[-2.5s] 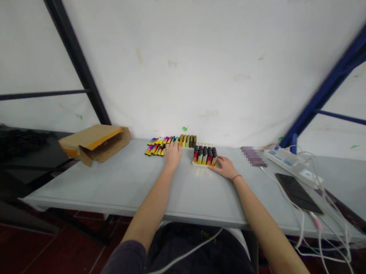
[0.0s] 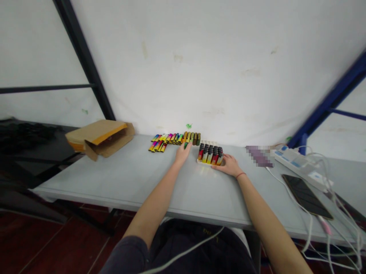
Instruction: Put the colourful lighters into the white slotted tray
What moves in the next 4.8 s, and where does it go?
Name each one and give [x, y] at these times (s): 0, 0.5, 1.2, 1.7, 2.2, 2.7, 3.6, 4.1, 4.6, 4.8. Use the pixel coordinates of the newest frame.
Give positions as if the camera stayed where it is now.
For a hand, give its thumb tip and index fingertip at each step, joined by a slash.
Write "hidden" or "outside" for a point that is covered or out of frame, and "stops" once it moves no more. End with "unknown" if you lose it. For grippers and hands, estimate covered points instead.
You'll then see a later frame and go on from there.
white tray filled with lighters: [210, 156] [211, 156] [212, 157] [211, 156] [213, 157] [214, 157] [242, 158] [223, 148] [214, 142] [212, 141]
white slotted tray: [210, 143] [210, 143] [210, 143] [210, 143] [210, 143] [210, 143] [210, 152] [203, 157] stops
green and yellow lighter: hidden [182, 146] [184, 146] [189, 145] [202, 156] [205, 158] [231, 157] [214, 149] [206, 142] [204, 142]
right hand: [212, 166]/[217, 158] [213, 167]/[218, 159] [214, 167]/[217, 158] [214, 167]/[217, 159] [216, 168]/[219, 160] [216, 168]/[218, 161] [242, 171]/[243, 166] [225, 157]/[228, 154] [215, 149]/[217, 148] [213, 149]/[216, 147]

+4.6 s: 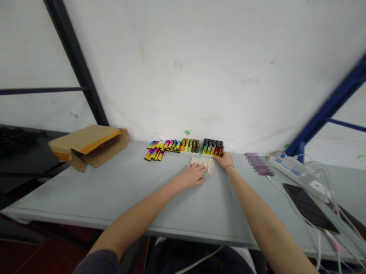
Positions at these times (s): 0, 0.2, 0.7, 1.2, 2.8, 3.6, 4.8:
white slotted tray: [202, 165] [202, 165] [202, 165] [203, 165] [208, 169] [208, 168] [212, 170]
red and yellow lighter: [161, 155] [161, 155] [161, 155] [161, 155] hidden [190, 158] [210, 157]
left hand: [204, 180]/[208, 173] [204, 179]/[207, 174] [204, 179]/[207, 174] [198, 170]/[198, 164] unknown
right hand: [214, 156]/[215, 154] [212, 156]/[215, 154] [211, 156]/[217, 149] [207, 175]/[211, 161] [215, 180]/[217, 164] stops

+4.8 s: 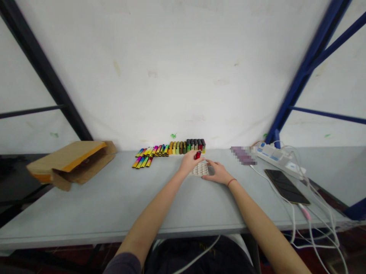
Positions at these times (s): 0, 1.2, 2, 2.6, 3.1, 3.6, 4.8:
red and yellow lighter: [197, 156] [205, 160] stops
red and yellow lighter: [149, 162] [149, 162] [153, 166] [165, 164] [174, 163] hidden [177, 162]
green and yellow lighter: [145, 162] [145, 162] [150, 166] hidden hidden [161, 164] [161, 164]
blue and yellow lighter: [141, 162] [141, 162] [145, 167] [152, 166] [157, 164] stops
purple and yellow lighter: [137, 162] [137, 162] [140, 167] [151, 163] stops
left hand: [204, 158]/[201, 155] [204, 160]/[206, 153] [152, 169]/[149, 164] [172, 164]/[168, 161] [172, 164]/[171, 163] unknown

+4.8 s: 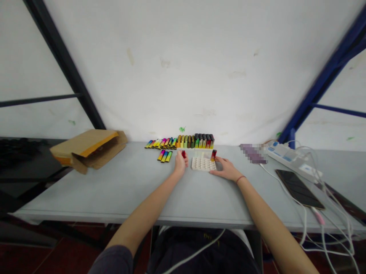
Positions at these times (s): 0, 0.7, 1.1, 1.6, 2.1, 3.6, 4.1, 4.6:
red and yellow lighter: [184, 155] [211, 156] stops
green and yellow lighter: [169, 156] [169, 156] [169, 156] [178, 152] [186, 148] [186, 152] [184, 148] [186, 148]
left hand: [181, 148]/[185, 155] [213, 156]/[216, 153] [212, 157]/[215, 153] [178, 156]/[177, 155] [185, 145]/[184, 146] [186, 145]/[187, 150] [185, 147]/[186, 150] [188, 147]/[189, 148]

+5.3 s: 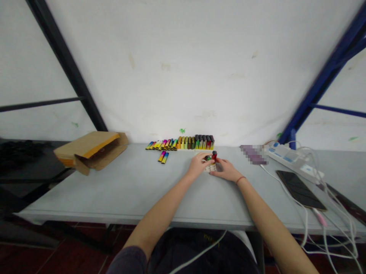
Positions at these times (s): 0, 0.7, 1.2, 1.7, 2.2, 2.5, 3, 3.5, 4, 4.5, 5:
blue and yellow lighter: [165, 158] [165, 158] [165, 158] [169, 155] [178, 151] [180, 154] [181, 154] [180, 153] [184, 152] [209, 159] [216, 162]
left hand: [213, 160]/[213, 155] [213, 162]/[214, 157] [195, 151]/[197, 146] [169, 156]/[167, 155] [176, 149]/[180, 153] [177, 145]/[181, 149] [179, 144]/[182, 154] [177, 146]/[181, 154] [182, 146]/[185, 152] [213, 161]/[214, 158] [215, 164]/[218, 159]

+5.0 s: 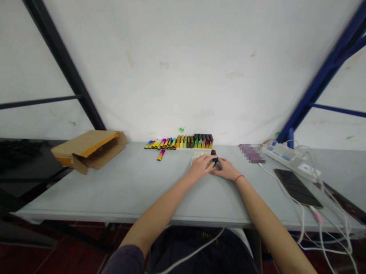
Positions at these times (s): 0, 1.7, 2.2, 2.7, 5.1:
purple and yellow lighter: [161, 155] [182, 153] [181, 153] [183, 152] [215, 165]
left hand: [214, 163]/[217, 158] [180, 145]/[184, 154] [178, 145]/[182, 153] [179, 146]/[185, 152] [155, 145]/[157, 144]

